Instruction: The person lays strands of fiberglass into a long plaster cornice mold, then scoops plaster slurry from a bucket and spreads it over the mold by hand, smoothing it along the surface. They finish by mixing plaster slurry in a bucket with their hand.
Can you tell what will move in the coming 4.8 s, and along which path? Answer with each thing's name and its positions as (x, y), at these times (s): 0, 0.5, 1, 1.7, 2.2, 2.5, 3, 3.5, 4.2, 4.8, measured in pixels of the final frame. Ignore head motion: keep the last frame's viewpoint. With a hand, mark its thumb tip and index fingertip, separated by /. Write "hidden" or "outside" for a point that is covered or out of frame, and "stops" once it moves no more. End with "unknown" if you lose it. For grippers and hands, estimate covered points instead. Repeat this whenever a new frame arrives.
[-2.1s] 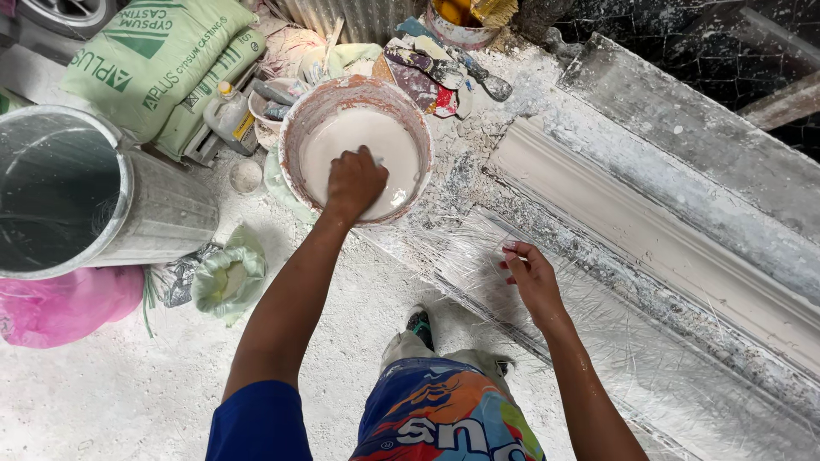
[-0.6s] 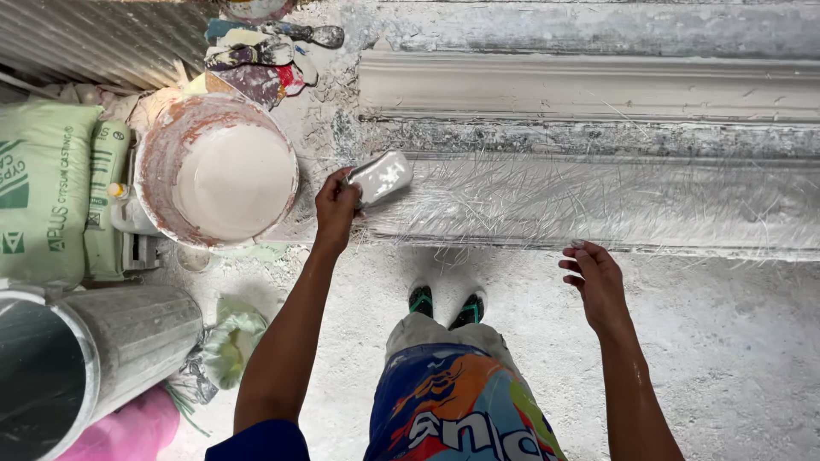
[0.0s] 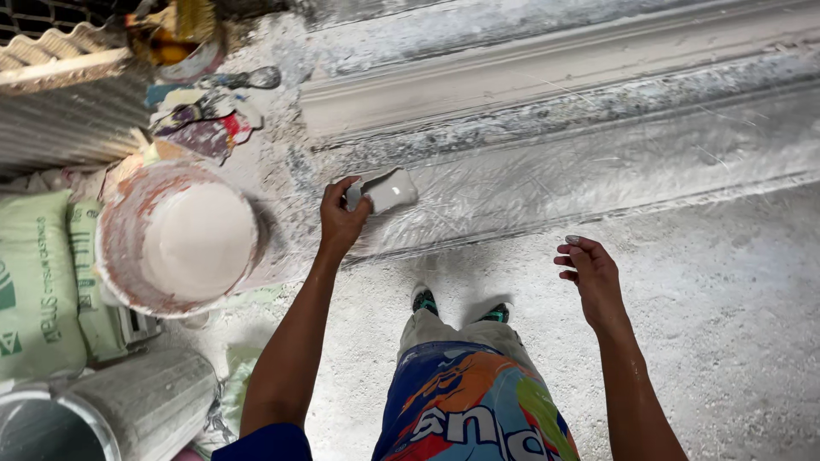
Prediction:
small grey plastic scoop: (383, 191) (534, 156) (749, 104) outside outside outside outside outside (814, 135) (387, 247)
left hand: (368, 198)/(361, 178) (518, 155)/(515, 134) (735, 106)/(735, 81) outside outside outside outside outside outside/(812, 139) (410, 270)/(375, 279)
right hand: (576, 250)/(569, 241) (693, 261)/(684, 252) outside outside outside outside outside outside outside/(818, 123) (552, 158)/(541, 158)

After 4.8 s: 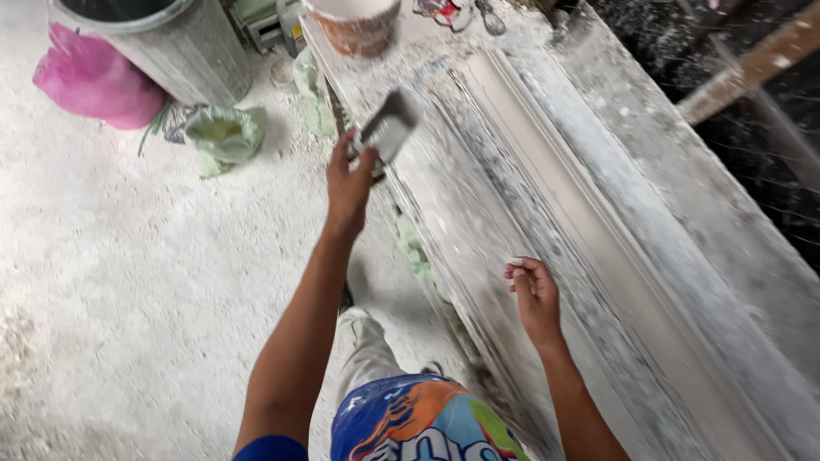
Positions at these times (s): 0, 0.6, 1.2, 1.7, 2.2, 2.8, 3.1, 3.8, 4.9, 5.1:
small grey plastic scoop: (387, 128) (357, 12) (370, 2) (397, 45) (395, 112) (411, 127) (444, 171) (565, 358) outside outside
left hand: (373, 150)/(356, 131) (350, 27)/outside outside (366, 25)/(384, 28) (379, 98)/(387, 94) (400, 119)/(412, 107) (436, 162)/(451, 151) (560, 355)/(577, 336) outside outside
right hand: (520, 273)/(516, 265) (469, 182)/(468, 177) (475, 210)/(476, 206) (481, 291)/(483, 285) (458, 338)/(462, 333) (425, 351)/(432, 343) (424, 386)/(432, 379) outside outside outside

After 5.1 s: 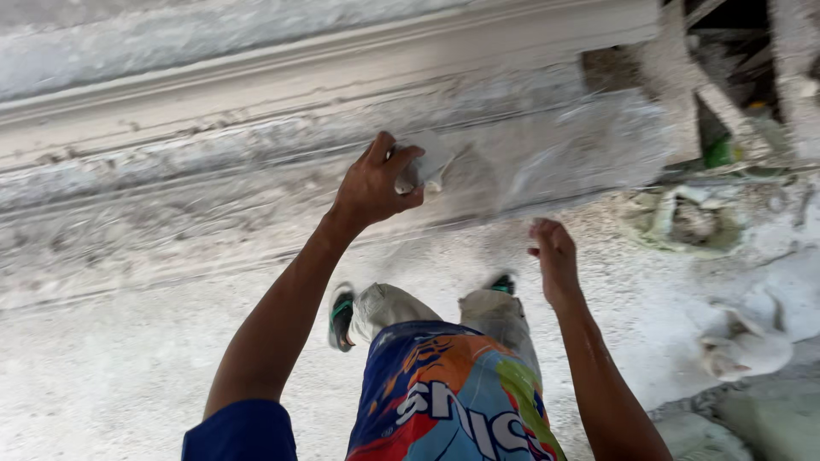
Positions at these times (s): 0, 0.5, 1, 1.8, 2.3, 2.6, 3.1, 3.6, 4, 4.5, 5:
small grey plastic scoop: (423, 161) (592, 133) (642, 119) (208, 232) outside outside outside outside outside outside hidden
left hand: (419, 192)/(418, 153) (568, 171)/(575, 132) (636, 141)/(633, 104) (260, 223)/(222, 204) (83, 263)/(32, 248) outside outside outside outside outside outside
right hand: (538, 227)/(536, 224) (593, 209)/(589, 200) (618, 193)/(615, 185) (384, 189)/(385, 179) (180, 208)/(183, 199) (46, 228)/(48, 218) outside outside outside outside outside

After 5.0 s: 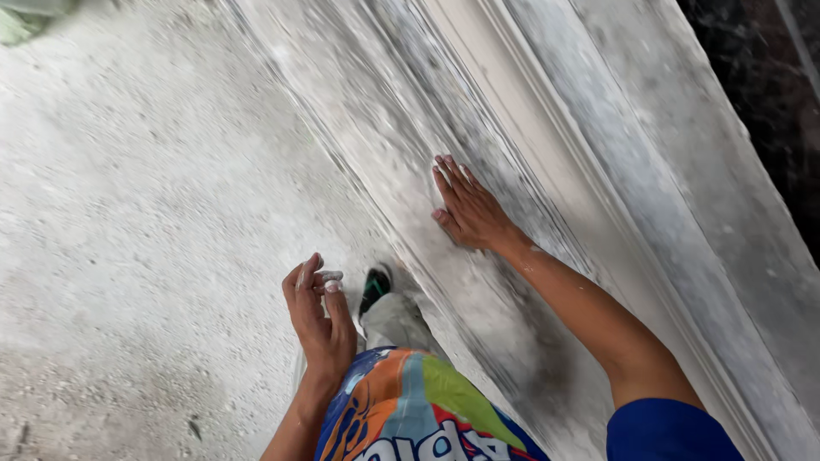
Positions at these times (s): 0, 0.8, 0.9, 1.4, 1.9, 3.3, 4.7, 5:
left hand: (329, 285)/(315, 256) outside outside outside outside outside (264, 268)/(239, 238) (110, 150)/(73, 112)
right hand: (435, 210)/(439, 168) (626, 457)/(626, 419) outside/(641, 445) outside outside outside (325, 89)/(347, 35) outside

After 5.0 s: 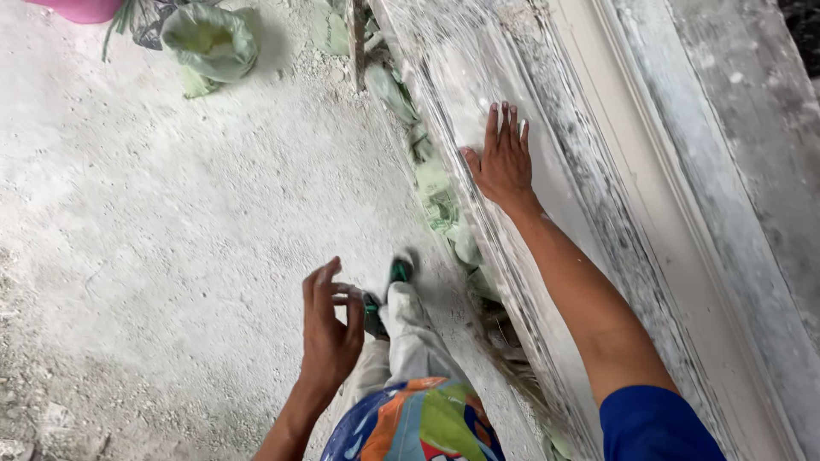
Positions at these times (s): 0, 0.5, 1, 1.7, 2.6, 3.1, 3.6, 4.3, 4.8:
left hand: (356, 296)/(340, 264) (338, 175)/(321, 141) (399, 91)/(400, 57) (468, 62)/(486, 60) (456, 30)/(488, 67) (480, 95)/(503, 121) (533, 209)/(553, 229) (598, 339)/(607, 350) (645, 456)/outside
right hand: (463, 149)/(496, 105) (428, 66)/(454, 26) (440, 105)/(474, 86) (474, 167)/(510, 181) (497, 153)/(529, 174) (521, 200)/(549, 215) (541, 270)/(567, 284) (573, 374)/(598, 392) outside

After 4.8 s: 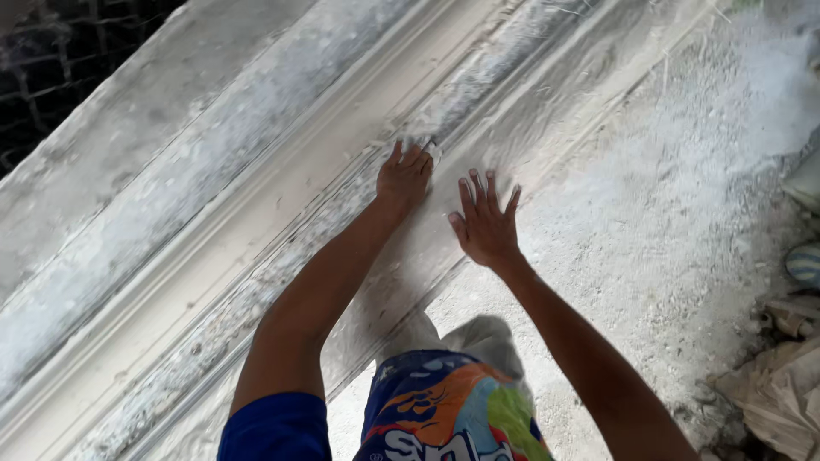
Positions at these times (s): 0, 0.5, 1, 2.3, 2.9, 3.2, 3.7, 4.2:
left hand: (422, 180)/(433, 155) (520, 73)/(526, 56) outside outside outside outside outside outside
right hand: (452, 211)/(467, 176) (563, 96)/(576, 61) outside outside outside outside outside outside

